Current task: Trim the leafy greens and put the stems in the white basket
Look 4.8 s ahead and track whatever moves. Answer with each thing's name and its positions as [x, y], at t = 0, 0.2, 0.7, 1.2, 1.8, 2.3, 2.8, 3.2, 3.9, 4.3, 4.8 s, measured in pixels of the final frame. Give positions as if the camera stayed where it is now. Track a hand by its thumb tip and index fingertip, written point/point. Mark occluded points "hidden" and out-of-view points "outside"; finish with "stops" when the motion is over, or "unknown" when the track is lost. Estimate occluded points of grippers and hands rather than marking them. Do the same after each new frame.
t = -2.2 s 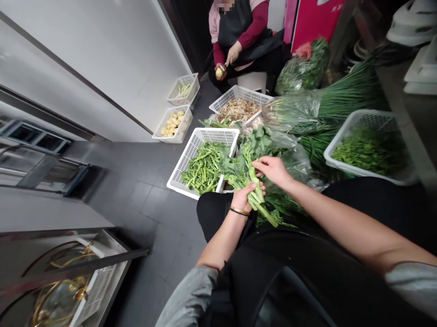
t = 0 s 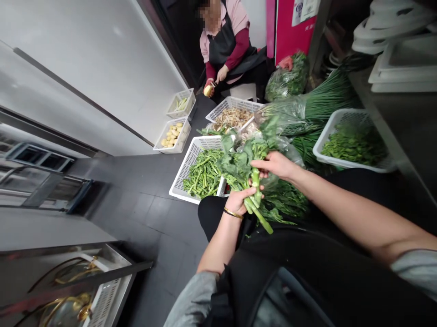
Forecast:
bunch of leafy green stalks: [250, 177] [248, 175] [227, 175] [244, 179] [253, 180] [245, 179] [253, 178] [253, 176] [199, 161] [242, 167] [244, 175]
left hand: [255, 190]/[253, 182] [255, 188]/[252, 182] [235, 184]/[233, 180] [250, 191]/[254, 187] [258, 193]/[264, 187] [247, 193]/[257, 190] [254, 197]/[263, 192] [255, 188]/[262, 189] [211, 164]/[207, 165] [242, 173]/[242, 176] [254, 183]/[256, 183]
right hand: [252, 165]/[255, 173] [248, 161]/[255, 169] [281, 202]/[287, 198] [256, 166]/[255, 171] [259, 159]/[271, 166] [264, 169]/[269, 177] [266, 162]/[269, 163] [266, 159]/[272, 162] [270, 161]/[274, 159] [250, 178]/[256, 177] [249, 170]/[257, 175]

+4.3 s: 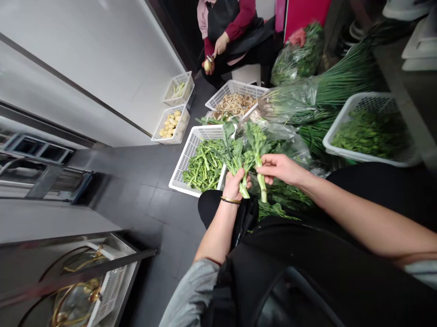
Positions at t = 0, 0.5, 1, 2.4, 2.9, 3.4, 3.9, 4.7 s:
bunch of leafy green stalks: [244, 162] [247, 170] [245, 170] [255, 173] [254, 173] [227, 165] [189, 157] [236, 171]
left hand: [245, 168]/[244, 171] [257, 179]/[259, 179] [257, 187]/[258, 184] [270, 193]/[265, 190] [264, 194]/[268, 193] [242, 176]/[242, 176] [213, 161]/[210, 166] [253, 177]/[246, 178]
right hand: [253, 173]/[259, 173] [252, 164]/[261, 169] [266, 161]/[270, 166] [270, 156]/[273, 160] [278, 159]/[270, 157] [287, 187]/[278, 184] [302, 156]/[306, 147] [260, 191]/[262, 192]

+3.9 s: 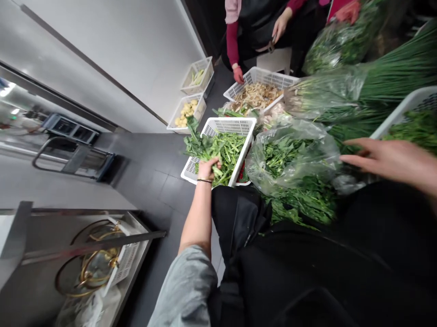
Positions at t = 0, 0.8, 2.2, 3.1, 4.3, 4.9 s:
bunch of leafy green stalks: [203, 150] [254, 171] [252, 169] [197, 136] [257, 176] [264, 176]
left hand: [228, 157]/[225, 162] [273, 180]/[263, 179] [271, 182]/[266, 181] [218, 144]/[216, 145] [274, 187]/[265, 179] [278, 188]/[269, 179]
right hand: [332, 162]/[338, 151] [278, 196]/[280, 197] [279, 190]/[288, 193] [301, 209]/[296, 201] unknown

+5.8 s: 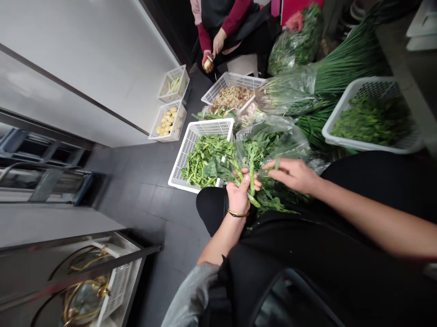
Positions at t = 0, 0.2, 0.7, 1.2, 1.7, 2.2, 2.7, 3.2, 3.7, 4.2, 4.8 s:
bunch of leafy green stalks: [240, 173] [243, 171] [243, 175] [236, 172] [246, 174] [249, 177] [179, 155] [248, 168] [248, 167] [246, 166] [255, 169]
left hand: [252, 176]/[248, 171] [255, 179]/[253, 176] [248, 176]/[247, 177] [241, 173]/[243, 174] [252, 175]/[251, 177] [259, 182]/[258, 181] [195, 155]/[191, 156] [254, 170]/[252, 170] [257, 174]/[253, 170] [255, 175]/[250, 171] [257, 176]/[258, 177]
right hand: [264, 175]/[265, 175] [256, 165]/[261, 168] [255, 169]/[254, 168] [272, 206]/[277, 200] [254, 177]/[261, 180] [256, 167]/[261, 170] [345, 116]/[373, 111] [256, 159]/[264, 167] [259, 160]/[267, 166] [260, 168]/[267, 169] [266, 163]/[259, 165]

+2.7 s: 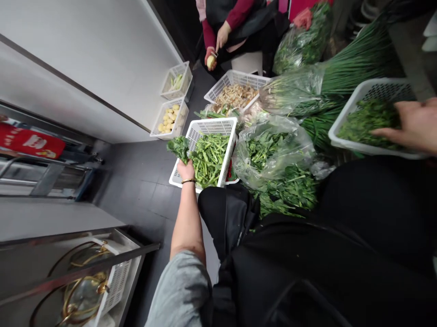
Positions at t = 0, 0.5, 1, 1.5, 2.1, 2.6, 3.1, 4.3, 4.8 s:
bunch of leafy green stalks: [182, 152] [253, 167] [253, 166] [251, 165] [260, 168] [247, 167] [243, 168] [259, 172] [256, 171]
left hand: [197, 152]/[194, 153] [259, 169]/[258, 169] [263, 173]/[258, 169] [260, 174]/[255, 170] [263, 175]/[263, 176] [253, 167]/[249, 172] [248, 168]/[245, 173] [262, 173]/[260, 178] [263, 174]/[258, 178]
right hand: [360, 114]/[389, 109] [262, 157]/[270, 166] [265, 159]/[273, 165] [266, 167]/[273, 168] [273, 163]/[265, 164] [280, 199]/[287, 200] [265, 196]/[269, 199] [264, 164]/[272, 172] [261, 149]/[266, 161]

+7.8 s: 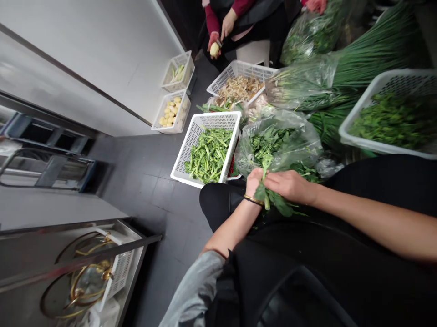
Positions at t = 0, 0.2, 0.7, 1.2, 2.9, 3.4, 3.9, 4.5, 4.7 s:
bunch of leafy green stalks: [264, 177] [245, 167] hidden hidden hidden hidden hidden hidden hidden
bunch of leafy green stalks: hidden hidden hidden hidden [247, 153] [254, 160] [234, 165] [246, 151] [244, 150]
left hand: [265, 167]/[264, 173] [243, 158]/[246, 161] [263, 155]/[261, 146] [277, 195]/[277, 189] [261, 159]/[264, 159] [270, 173]/[268, 166] [245, 171]/[247, 167] [260, 161]/[256, 156] [258, 162]/[254, 159]

